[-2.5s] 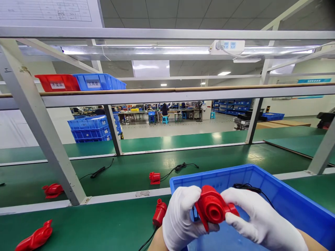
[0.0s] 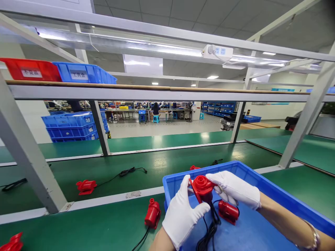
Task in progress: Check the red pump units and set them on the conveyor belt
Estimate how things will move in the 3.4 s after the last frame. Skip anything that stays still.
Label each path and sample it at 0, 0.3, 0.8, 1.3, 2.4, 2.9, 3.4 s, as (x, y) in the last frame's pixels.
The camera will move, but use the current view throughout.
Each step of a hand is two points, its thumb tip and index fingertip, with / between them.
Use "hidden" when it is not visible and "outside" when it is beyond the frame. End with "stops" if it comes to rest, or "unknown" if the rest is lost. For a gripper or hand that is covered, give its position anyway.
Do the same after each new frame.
red pump with black cord: (202, 189) (192, 184) (195, 186) (193, 196) (203, 210) (216, 146) (223, 143)
left hand: (208, 205)/(188, 177) (190, 184)/(192, 176) (186, 183)/(196, 175) (184, 186)/(199, 184) (190, 200)/(187, 180) (192, 207)/(190, 195) (191, 206)/(192, 194)
right hand: (205, 173)/(219, 193) (206, 179)/(206, 190) (202, 198)/(199, 192) (205, 208)/(198, 196) (226, 237)/(209, 222) (225, 146)/(225, 154) (221, 142)/(223, 141)

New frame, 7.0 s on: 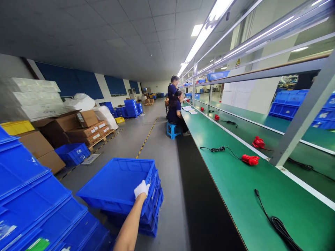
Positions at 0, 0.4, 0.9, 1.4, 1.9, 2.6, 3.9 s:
left hand: (149, 186)/(145, 184) (150, 181)/(147, 181) (238, 184)/(235, 176) unknown

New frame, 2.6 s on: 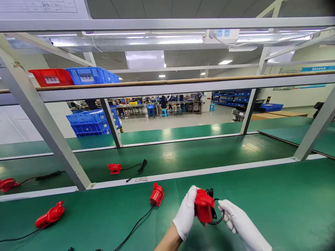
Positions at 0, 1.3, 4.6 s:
red pump with black cord: (204, 206) (226, 153) (121, 165)
left hand: (194, 185)/(205, 197) (198, 198)/(190, 184) (198, 170)/(196, 166)
right hand: (216, 200)/(221, 213) (232, 157)/(233, 167) (211, 208)/(196, 200)

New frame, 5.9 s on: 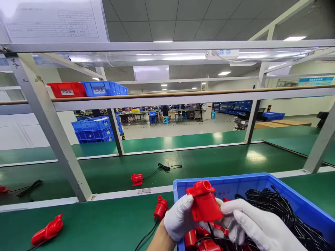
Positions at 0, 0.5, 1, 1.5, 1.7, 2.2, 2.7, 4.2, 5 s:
red pump with black cord: (205, 202) (217, 209) (211, 221) (213, 123) (193, 154) (133, 174) stops
red pump with black cord: hidden hidden hidden hidden hidden hidden (175, 192) (168, 220) (207, 230)
left hand: (193, 197)/(213, 200) (214, 243)/(207, 193) (198, 208)/(191, 176) (201, 212)/(200, 205) (201, 212)/(199, 204) (182, 177)/(185, 173) (194, 194)/(205, 198) (178, 185)/(202, 195) (204, 239)/(198, 227)

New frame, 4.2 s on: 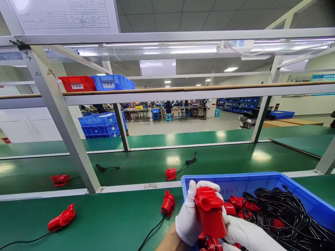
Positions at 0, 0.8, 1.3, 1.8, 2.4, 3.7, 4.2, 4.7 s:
red pump with black cord: (210, 211) (233, 224) (235, 214) (242, 118) (209, 168) stops
red pump with black cord: (168, 204) (168, 204) (168, 204) (168, 204) (168, 204) hidden (164, 204) (152, 217)
blue plastic bin of pumps: (256, 216) (256, 216) (256, 216) (256, 216) (256, 216) (262, 240) (246, 219) (246, 219)
left hand: (190, 180)/(216, 190) (218, 234)/(211, 222) (230, 230)/(218, 188) (242, 234)/(230, 214) (231, 226)/(226, 216) (189, 189)/(188, 190) (166, 211)/(162, 195) (160, 201)/(155, 185)

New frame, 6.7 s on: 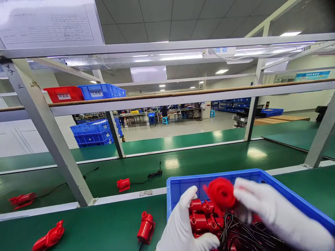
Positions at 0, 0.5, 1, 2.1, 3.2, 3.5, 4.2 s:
red pump with black cord: (221, 193) (192, 132) (152, 185) stops
red pump with black cord: hidden hidden hidden (199, 218) (198, 220) (199, 234) (199, 227)
right hand: (230, 187)/(239, 203) (212, 133)/(220, 136) (200, 161)/(204, 160) (204, 206)/(201, 198) (208, 236)/(209, 236) outside/(202, 236) (209, 241)/(206, 241)

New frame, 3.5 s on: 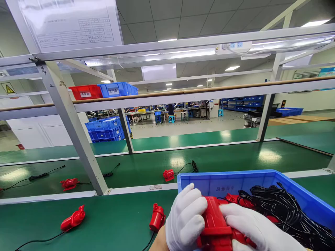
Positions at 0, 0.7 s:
red pump with black cord: (214, 224) (214, 218)
left hand: (202, 232)/(204, 232) outside/(203, 189)
right hand: (232, 248)/(218, 226) (226, 231)/(221, 232)

